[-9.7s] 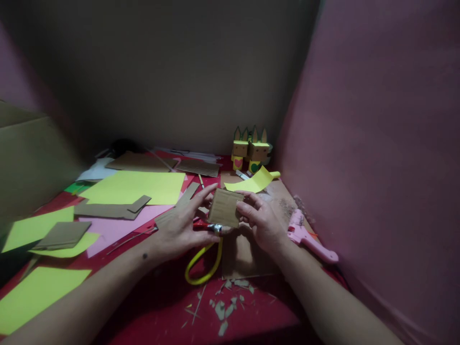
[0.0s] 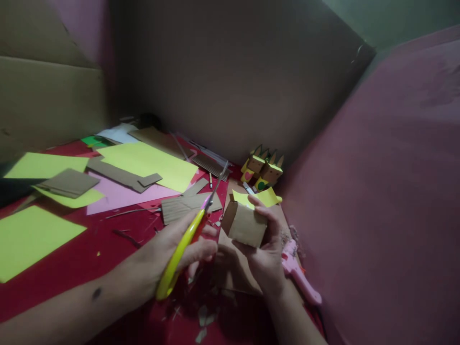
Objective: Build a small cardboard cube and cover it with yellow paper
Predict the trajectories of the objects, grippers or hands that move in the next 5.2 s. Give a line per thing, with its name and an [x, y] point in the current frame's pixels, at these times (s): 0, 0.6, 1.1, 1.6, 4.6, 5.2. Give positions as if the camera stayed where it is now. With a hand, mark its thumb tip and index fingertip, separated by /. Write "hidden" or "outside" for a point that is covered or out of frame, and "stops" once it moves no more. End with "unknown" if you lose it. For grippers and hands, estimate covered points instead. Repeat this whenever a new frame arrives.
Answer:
small cardboard cube: [244, 222] [240, 234] [255, 216] [257, 217] [238, 224] [238, 224]
scissors with yellow and red handles: [200, 217] [218, 211] [211, 231] [204, 249] [201, 255] [200, 256]
left hand: [227, 242]/[221, 234] [230, 255]/[218, 197] unknown
right hand: [232, 240]/[255, 214] [250, 240]/[241, 206] [254, 237]/[267, 203] [246, 241]/[265, 206] [252, 223]/[254, 214] [254, 221]/[254, 213]

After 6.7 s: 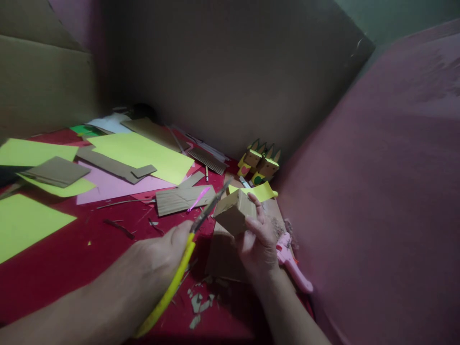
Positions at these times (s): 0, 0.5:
small cardboard cube: [234, 213] [244, 212]
right hand: [245, 217]/[251, 196] [242, 227]/[251, 196]

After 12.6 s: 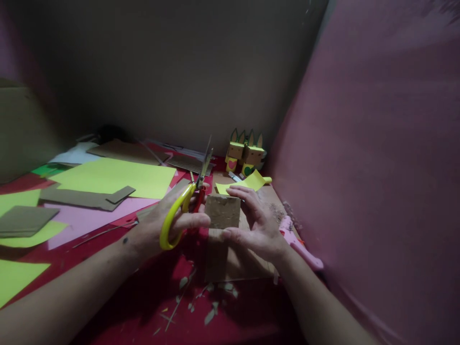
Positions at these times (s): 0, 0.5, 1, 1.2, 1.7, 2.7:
right hand: [220, 235]/[225, 193] [219, 236]/[227, 187] [217, 242]/[224, 199] [216, 244]/[225, 200] [216, 247]/[226, 202] [223, 244]/[230, 201]

